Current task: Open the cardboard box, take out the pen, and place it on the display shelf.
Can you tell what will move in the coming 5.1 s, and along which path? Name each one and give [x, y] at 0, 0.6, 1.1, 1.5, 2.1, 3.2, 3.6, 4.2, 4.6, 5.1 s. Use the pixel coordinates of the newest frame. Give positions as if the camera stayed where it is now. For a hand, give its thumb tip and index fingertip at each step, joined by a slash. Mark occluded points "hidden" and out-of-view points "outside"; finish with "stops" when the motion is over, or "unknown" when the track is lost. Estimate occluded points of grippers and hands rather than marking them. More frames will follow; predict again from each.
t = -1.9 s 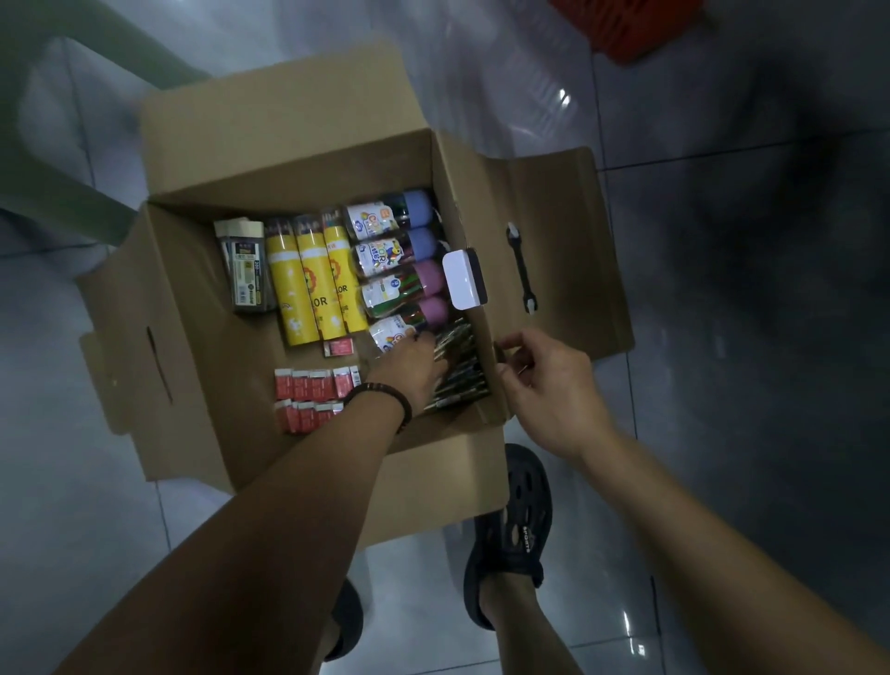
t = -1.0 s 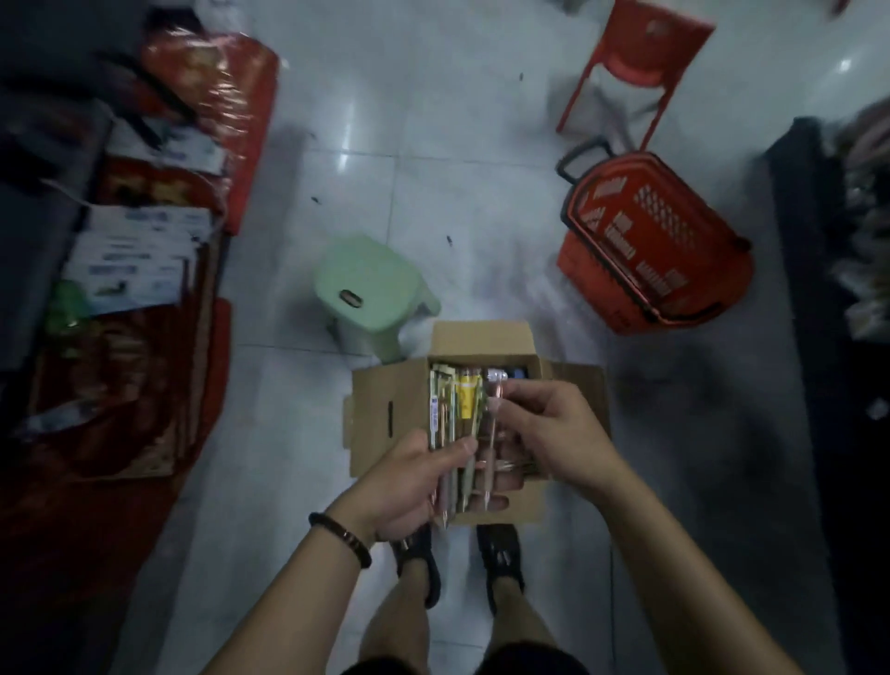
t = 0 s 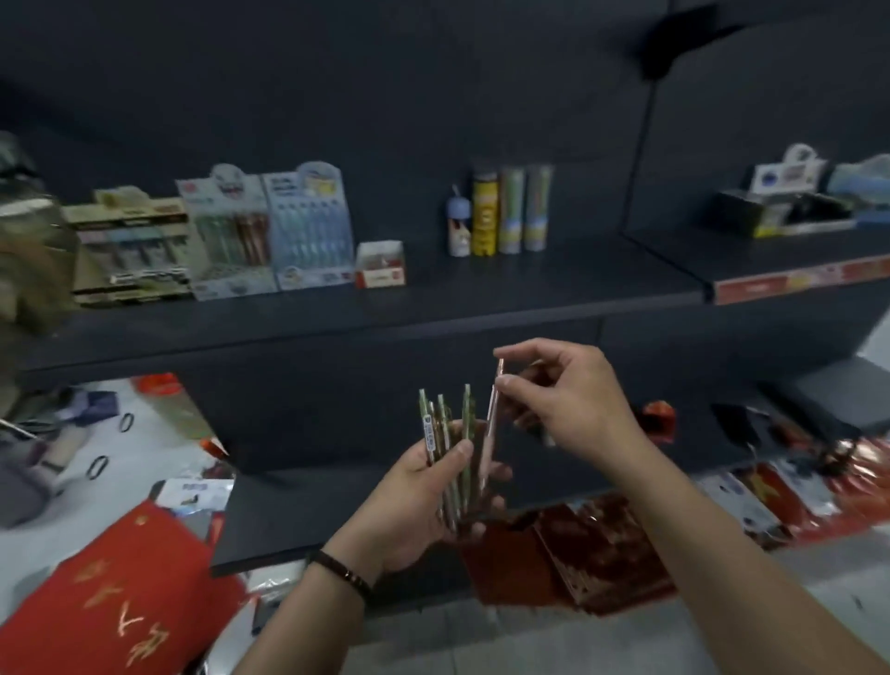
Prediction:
bunch of green and pink pens: [445, 452] [242, 285] [189, 256] [192, 265] [182, 267] [141, 256] stops
pink pen: [489, 425] [301, 225] [248, 216] [247, 224] [250, 229] hidden hidden hidden hidden hidden
light green pen: [467, 434] [249, 276] [196, 246] [202, 246] [197, 245] [186, 220] [187, 227] hidden hidden hidden
green pen: hidden hidden hidden hidden hidden [151, 242] [155, 247] [152, 234] [158, 234] [188, 217]
left hand: [466, 444]/[484, 431] [259, 288]/[267, 284] [201, 261]/[210, 252] [204, 264]/[215, 257] [198, 274]/[207, 255] [164, 261]/[173, 254] [167, 270]/[178, 270] [164, 264]/[165, 261] [168, 264]/[168, 251] [160, 262]/[170, 253]
right hand: [502, 380]/[497, 360] [310, 192]/[306, 176] [254, 192]/[253, 186] [248, 203]/[246, 197] [245, 203]/[245, 204] [186, 197]/[185, 186] [185, 210]/[184, 208] [141, 195]/[152, 199] [147, 221]/[144, 198] [188, 195]/[182, 174]

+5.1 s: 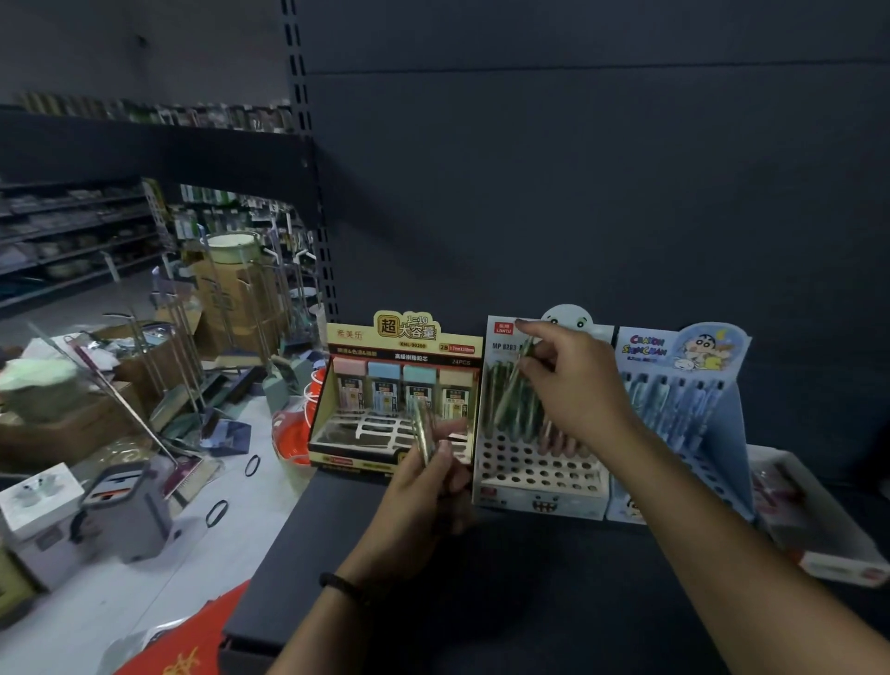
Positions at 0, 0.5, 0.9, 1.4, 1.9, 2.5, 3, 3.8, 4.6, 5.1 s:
bunch of green and pink pens: [424, 434] [435, 435] [454, 429] [512, 418] hidden hidden hidden hidden hidden hidden
pink pen: hidden [441, 429] [461, 419] [535, 410] [575, 402] [552, 427] hidden hidden hidden hidden
green pen: hidden hidden hidden hidden [470, 413] [478, 435] [491, 412] [498, 402] hidden hidden
left hand: [452, 450]/[465, 432] [464, 471]/[464, 424] [470, 465]/[478, 438] [528, 448]/[546, 436] [465, 433]/[488, 409] [480, 460]/[481, 455] [476, 458]/[482, 442] [494, 487]/[496, 479] [753, 655]/[755, 652] unknown
right hand: [522, 354]/[517, 317] [512, 372]/[505, 341] [513, 378]/[502, 364] [544, 372]/[538, 344] [593, 369]/[597, 343] [556, 404]/[550, 394] [494, 400]/[491, 365] [503, 376]/[504, 370] [787, 643]/[773, 634] unknown

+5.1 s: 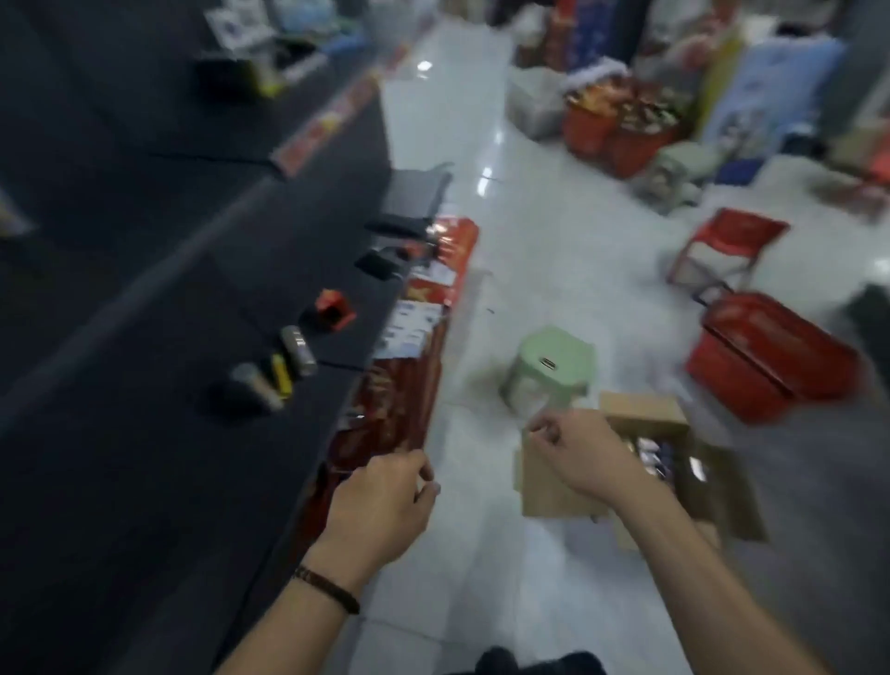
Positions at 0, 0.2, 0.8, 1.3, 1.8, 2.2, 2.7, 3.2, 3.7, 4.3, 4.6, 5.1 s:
bunch of teal, green and pink pens: hidden hidden hidden [687, 501] [683, 514] [677, 505] [692, 472] [716, 365] [670, 296] [297, 565] outside hidden
teal pen: hidden hidden hidden hidden hidden hidden [697, 479] [741, 358] [689, 271] [314, 486] outside hidden
pink pen: hidden hidden hidden hidden hidden hidden hidden [722, 367] [672, 299] [323, 516] outside outside
left hand: [443, 484]/[431, 481] [563, 496]/[548, 494] [687, 461]/[685, 454] [678, 509]/[672, 498] [667, 520]/[665, 507] [671, 519]/[671, 513] [693, 473]/[691, 481] [728, 367]/[725, 375] [682, 295]/[669, 294] [325, 525]/[319, 486] outside outside
right hand: [533, 440]/[529, 444] [648, 494]/[650, 500] [747, 475]/[755, 486] [713, 504]/[712, 491] [705, 511]/[704, 494] [705, 508]/[705, 491] [721, 480]/[722, 478] [742, 352]/[741, 355] [684, 263]/[669, 223] [284, 462]/[222, 428] outside unknown

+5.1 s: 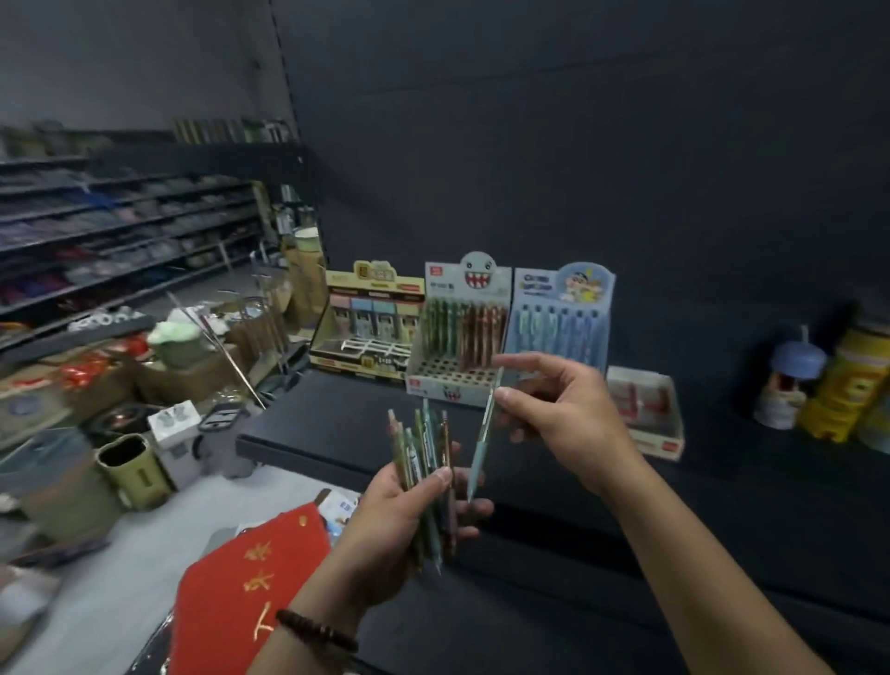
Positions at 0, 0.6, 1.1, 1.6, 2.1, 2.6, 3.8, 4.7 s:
bunch of teal, green and pink pens: [424, 480] [376, 360] [374, 359] [368, 357] [388, 345] [378, 363] [375, 360] [366, 353]
teal pen: [484, 431] [443, 319] [436, 319] [432, 323] hidden hidden hidden hidden
pink pen: [448, 473] [397, 369] [400, 364] [397, 357] [421, 342] [470, 322] hidden hidden
teal pen: hidden hidden hidden hidden [416, 335] [409, 342] [406, 334] [442, 326]
left hand: [446, 472]/[454, 456] [394, 363]/[407, 359] [395, 366]/[408, 361] [392, 365]/[408, 360] [415, 356]/[429, 347] [399, 367]/[411, 365] [398, 364]/[413, 363] [389, 358]/[400, 350]
right hand: [497, 392]/[495, 364] [456, 292]/[454, 285] [447, 296]/[447, 292] [434, 297]/[436, 304] [426, 315]/[431, 312] [474, 303]/[479, 287] [412, 316]/[415, 296] [451, 305]/[449, 310]

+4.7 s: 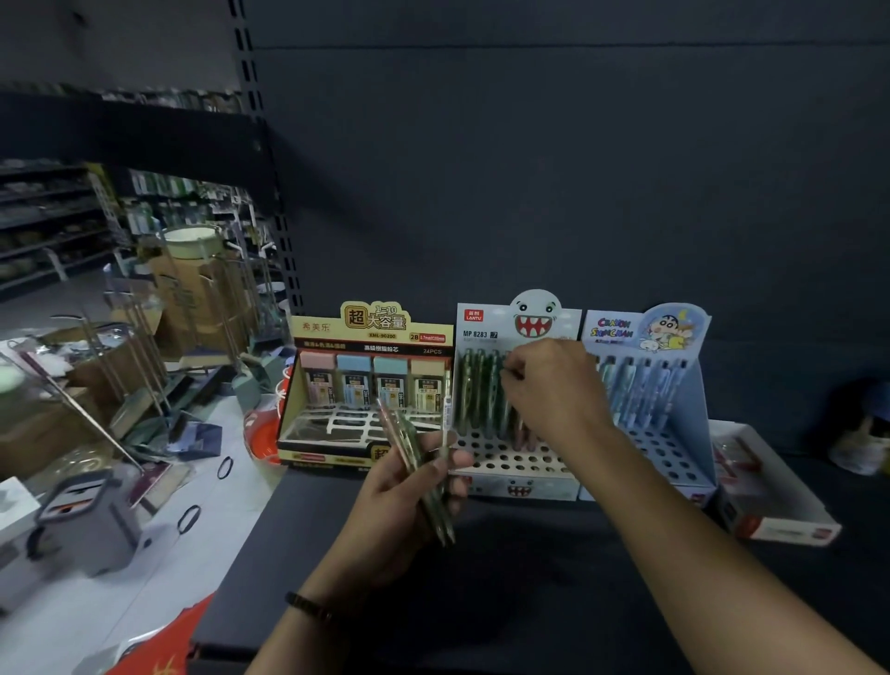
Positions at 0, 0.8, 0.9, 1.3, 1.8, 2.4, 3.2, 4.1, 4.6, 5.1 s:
bunch of teal, green and pink pens: [420, 466] [416, 472] [409, 467] [403, 443] [418, 445] [428, 452] [418, 437] [421, 432] hidden hidden
light green pen: [446, 425] [466, 413] [482, 392] [482, 393] [472, 393] hidden hidden hidden hidden hidden
teal pen: hidden hidden hidden hidden [431, 445] [448, 451] [500, 403] hidden hidden hidden
green pen: hidden hidden hidden hidden hidden hidden [426, 430] [449, 414] [475, 396] [464, 406]
pink pen: hidden hidden hidden hidden hidden hidden hidden hidden [396, 415] [426, 417]
left hand: [448, 464]/[454, 444] [443, 454]/[459, 428] [436, 447]/[446, 412] [429, 466]/[432, 446] [433, 448]/[442, 423] [453, 459]/[472, 447] [432, 468]/[442, 459] [441, 450]/[458, 450] [403, 437]/[421, 434] [426, 447]/[433, 433]
right hand: [512, 367]/[506, 373] [477, 380]/[481, 359] [492, 356]/[500, 334] [486, 354]/[492, 354] [481, 363]/[482, 369] [450, 414]/[452, 394] [508, 371]/[509, 367] [453, 394]/[452, 364] [483, 366]/[484, 353] [467, 380]/[460, 374]

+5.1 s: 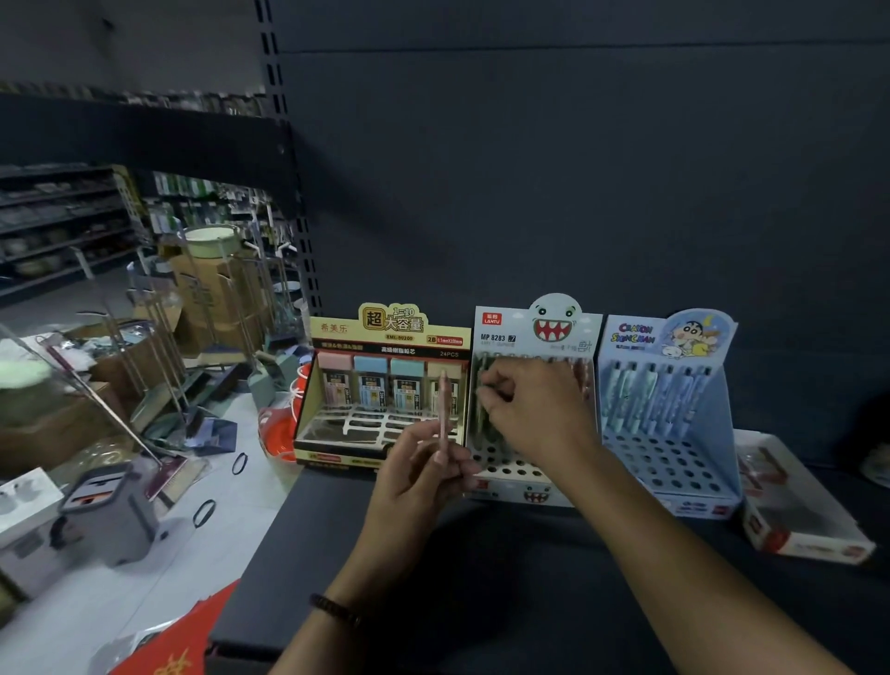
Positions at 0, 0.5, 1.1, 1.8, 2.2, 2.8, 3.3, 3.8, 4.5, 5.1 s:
pink pen: [444, 420] [521, 415] [584, 403] [589, 413] hidden hidden hidden hidden hidden hidden
left hand: [443, 451]/[450, 437] [509, 461]/[511, 435] [563, 517]/[569, 477] [551, 518]/[568, 482] outside unknown
right hand: [485, 384]/[478, 378] [522, 401]/[518, 382] [588, 372]/[595, 352] [588, 412]/[592, 368] outside unknown

